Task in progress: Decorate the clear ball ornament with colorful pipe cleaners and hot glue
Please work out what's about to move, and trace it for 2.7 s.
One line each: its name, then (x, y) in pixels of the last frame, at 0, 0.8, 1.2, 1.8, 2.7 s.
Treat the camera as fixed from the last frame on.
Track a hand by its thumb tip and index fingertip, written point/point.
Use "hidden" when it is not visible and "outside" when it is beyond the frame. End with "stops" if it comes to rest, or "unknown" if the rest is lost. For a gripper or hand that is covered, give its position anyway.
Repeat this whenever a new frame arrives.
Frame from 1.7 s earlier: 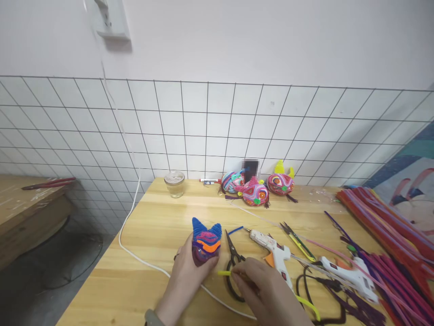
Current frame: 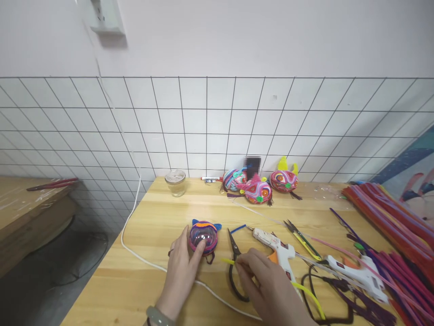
ball ornament with blue pipe-cleaner ears and orange stripe: (203, 238) (216, 248) (222, 256) (220, 257) (215, 252)
yellow pipe cleaner: (231, 262) (229, 261) (229, 267) (226, 271) (224, 261)
left hand: (201, 240)/(190, 227) (217, 260)/(211, 231) (221, 277)/(217, 238) (224, 275)/(216, 244) (222, 263)/(205, 243)
right hand: (240, 265)/(237, 272) (237, 261)/(233, 268) (235, 260)/(231, 268) (230, 265)/(229, 272) (236, 265)/(228, 261)

